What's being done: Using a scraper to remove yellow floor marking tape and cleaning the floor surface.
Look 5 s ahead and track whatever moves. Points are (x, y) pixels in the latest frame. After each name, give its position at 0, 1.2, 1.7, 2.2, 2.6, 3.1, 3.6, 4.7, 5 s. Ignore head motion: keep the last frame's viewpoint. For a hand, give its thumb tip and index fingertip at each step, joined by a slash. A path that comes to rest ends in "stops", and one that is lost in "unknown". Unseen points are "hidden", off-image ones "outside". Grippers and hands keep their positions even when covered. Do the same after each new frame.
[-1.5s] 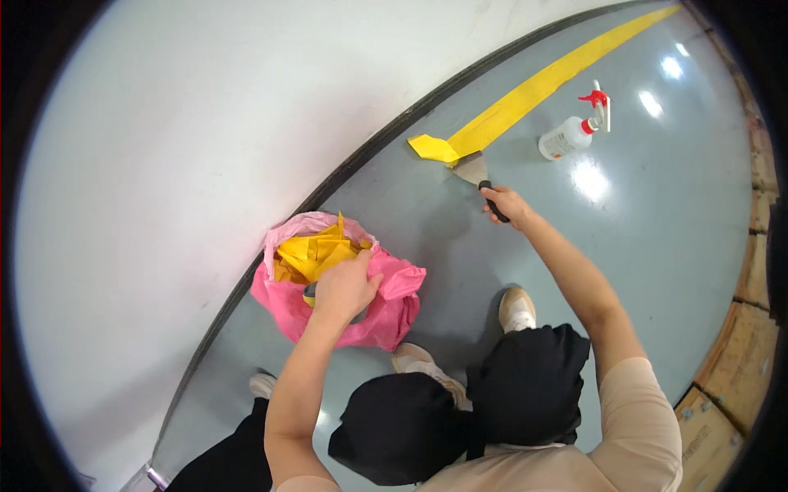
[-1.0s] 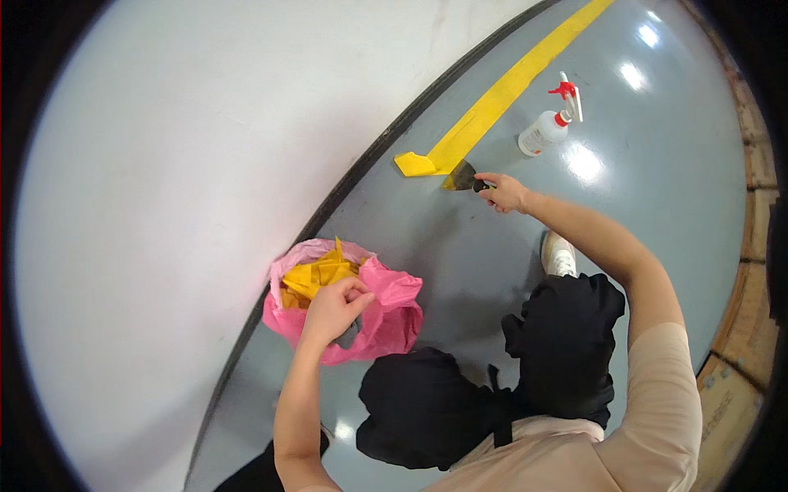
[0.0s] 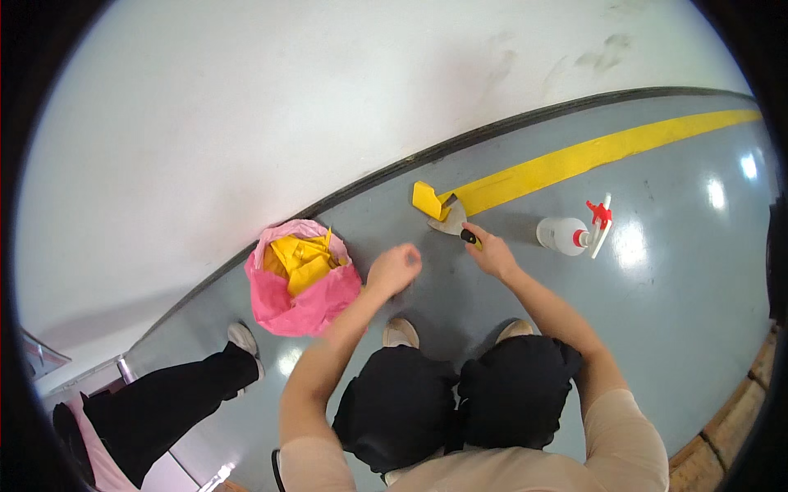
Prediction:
metal scraper with black and yellow handle: (461, 230) (456, 225) (455, 228) (451, 228) (471, 220) (448, 221) (426, 202) (392, 221) (410, 209)
gray cloth bunched with a small yellow tool: hidden (423, 235) (415, 225) (396, 225) (344, 247) (275, 279) (349, 321) (370, 340) (376, 335)
folded piece of yellow tape: (426, 199) (423, 194) (418, 190) (404, 191) (343, 221) (315, 246) hidden hidden hidden
left hand: (416, 264)/(413, 258) (424, 204)/(421, 204) (413, 201)/(411, 200) (397, 198)/(395, 197) (331, 226)/(328, 224) (320, 266)/(313, 263) (376, 293)/(365, 289) (406, 316)/(395, 311) (413, 315)/(403, 309)
right hand: (470, 244)/(468, 223) (465, 241)/(464, 219) (462, 241)/(462, 220) (461, 238)/(460, 217) (480, 236)/(478, 213) (457, 237)/(457, 218) (422, 221)/(431, 209) (405, 241)/(405, 225) (414, 223)/(413, 220)

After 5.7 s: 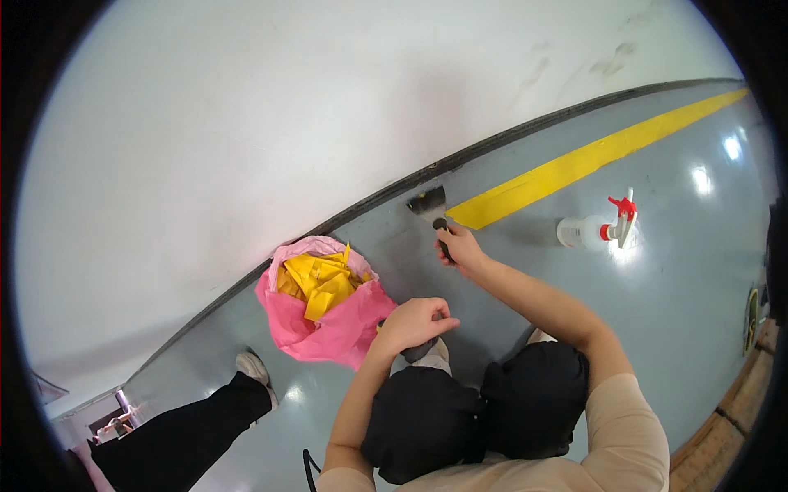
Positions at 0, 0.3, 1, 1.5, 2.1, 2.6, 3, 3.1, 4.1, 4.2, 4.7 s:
metal scraper with black and yellow handle: (437, 219) (435, 206) (447, 206) (454, 209) (417, 231) (481, 251) (474, 265) (471, 262) (416, 241) (441, 236) (413, 227)
gray cloth bunched with a small yellow tool: (417, 351) (417, 351) (420, 350) (421, 350) (424, 352) (437, 339) (462, 321) (461, 322) hidden hidden hidden
left hand: (457, 322)/(444, 318) (457, 322)/(442, 320) (458, 322)/(444, 319) (460, 320)/(447, 317) (465, 324)/(451, 322) (479, 306)/(467, 307) (475, 276)/(479, 293) (478, 279)/(483, 292) (409, 247)/(396, 257) (426, 241)/(414, 251) (401, 230)/(380, 235)
right hand: (440, 228)/(439, 232) (432, 212)/(433, 215) (444, 210)/(445, 217) (454, 217)/(456, 221) (419, 241)/(422, 242) (483, 261)/(482, 263) (477, 274)/(470, 282) (477, 273)/(466, 280) (504, 312)/(498, 318) (494, 314)/(489, 318) (497, 313)/(492, 319)

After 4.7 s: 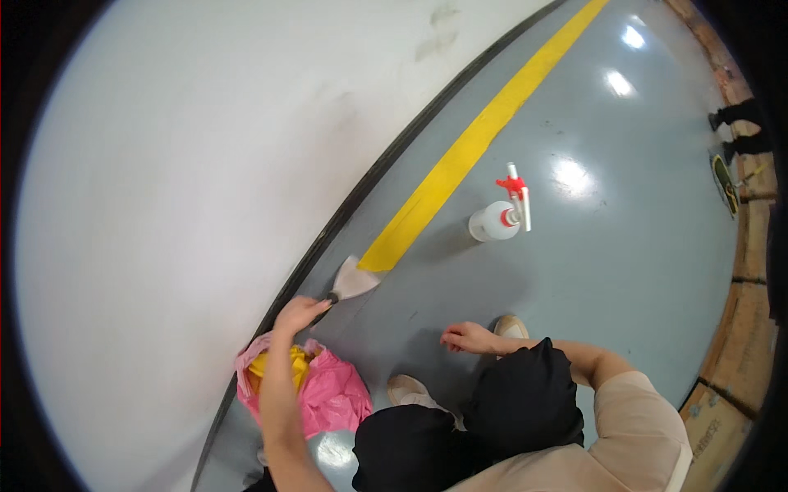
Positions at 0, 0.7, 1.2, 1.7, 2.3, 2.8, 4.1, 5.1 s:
metal scraper with black and yellow handle: (336, 295) (348, 289) (410, 293) (406, 304) (397, 297) (400, 301) (421, 278) (422, 272)
gray cloth bunched with a small yellow tool: hidden hidden (424, 354) (416, 366) (414, 355) (412, 359) (444, 338) (428, 324)
left hand: (325, 304)/(313, 314) (340, 300)/(328, 312) (419, 317)/(427, 321) (410, 322)/(420, 329) (403, 316)/(414, 324) (409, 325)/(413, 325) (445, 302)/(447, 302) (419, 284)/(425, 286)
right hand: (446, 336)/(446, 342) (445, 336)/(445, 341) (408, 308)/(407, 322) (401, 314)/(401, 329) (395, 309)/(398, 322) (392, 312)/(395, 322) (420, 291)/(425, 300) (429, 288)/(423, 268)

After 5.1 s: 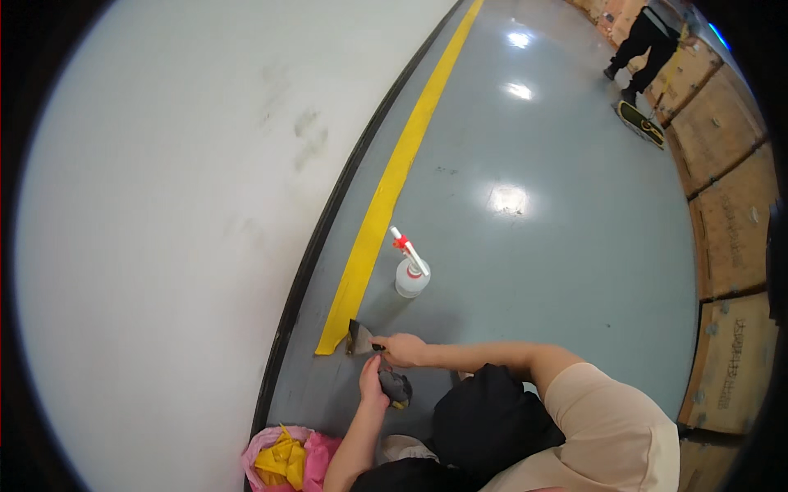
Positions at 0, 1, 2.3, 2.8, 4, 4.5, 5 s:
metal scraper with black and yellow handle: (372, 344) (364, 346) (367, 344) (362, 345) (335, 343) (296, 411) (336, 373)
gray cloth bunched with a small yellow tool: (395, 386) (394, 392) (350, 375) (338, 363) (340, 376) (301, 480) outside
small strip of yellow tape: hidden hidden (330, 343) (331, 340) (318, 345) (272, 444) hidden
left hand: (373, 355)/(381, 355) (377, 363)/(382, 363) (341, 360)/(340, 362) (321, 349)/(321, 349) (323, 355)/(324, 354) (275, 455)/(273, 454) (277, 489)/(277, 491)
right hand: (382, 356)/(371, 340) (379, 354)/(365, 341) (384, 348)/(368, 337) (380, 350)/(363, 338) (353, 349)/(334, 335) (321, 405)/(294, 406) (353, 375)/(331, 364)

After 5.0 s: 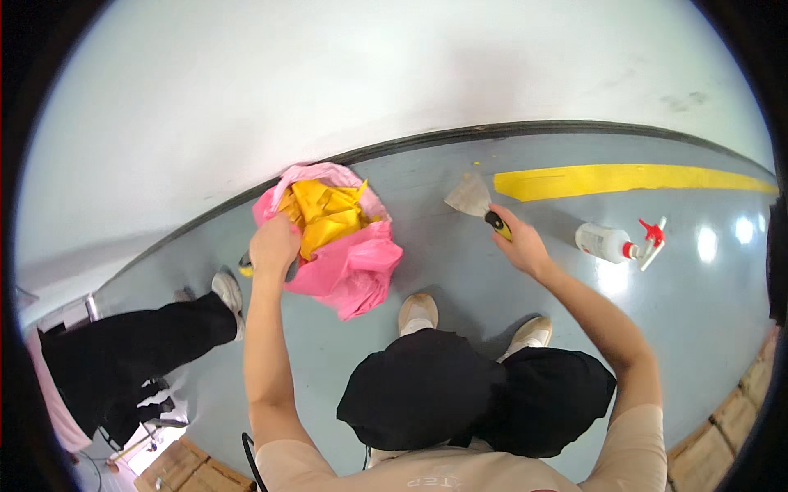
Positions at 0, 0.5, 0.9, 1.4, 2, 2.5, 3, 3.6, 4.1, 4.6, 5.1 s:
metal scraper with black and yellow handle: (486, 214) (489, 217) (486, 220) (439, 194) (467, 158) (436, 177) (449, 215) (482, 231) (489, 235) (484, 220) (479, 211)
gray cloth bunched with a small yellow tool: (287, 269) (389, 281) (470, 289) (394, 226) (385, 212) (378, 201) (396, 250) (445, 291) (453, 293) (454, 282) (432, 264)
left hand: (292, 227)/(287, 229) (488, 252)/(470, 256) (486, 240)/(488, 258) (413, 191)/(406, 191) (447, 146)/(440, 143) (410, 172)/(406, 169) (427, 218)/(418, 217) (468, 246)/(460, 256) (477, 242)/(470, 257) (479, 236)/(473, 249) (466, 225)/(460, 240)
right hand: (495, 234)/(494, 204) (482, 229)/(478, 239) (482, 230)/(473, 242) (507, 256)/(493, 266) (521, 283)/(507, 289) (511, 280)/(496, 288) (499, 270)/(486, 280) (470, 235)/(459, 245) (479, 232)/(465, 244) (477, 226)/(465, 238) (468, 213)/(456, 226)

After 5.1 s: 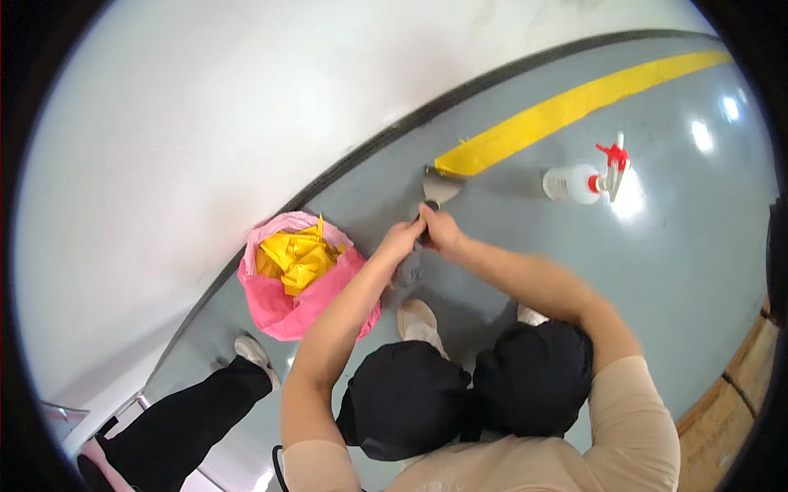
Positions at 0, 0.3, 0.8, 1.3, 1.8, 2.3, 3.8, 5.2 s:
metal scraper with black and yellow handle: (433, 202) (435, 200) (466, 210) (466, 211) (469, 212) (508, 203) (432, 211) (446, 183)
gray cloth bunched with a small yellow tool: (408, 269) (411, 263) (456, 284) (463, 287) (464, 286) (482, 287) (340, 333) hidden
left hand: (424, 221)/(427, 236) (425, 219)/(428, 235) (469, 234)/(466, 235) (466, 236)/(466, 237) (468, 228)/(472, 235) (510, 250)/(512, 262) (343, 300)/(330, 302) (394, 312)/(383, 288)
right hand: (422, 209)/(416, 225) (420, 206)/(417, 221) (462, 219)/(458, 233) (463, 218)/(461, 232) (462, 216)/(460, 229) (505, 214)/(503, 224) (421, 220)/(419, 227) (433, 187)/(436, 204)

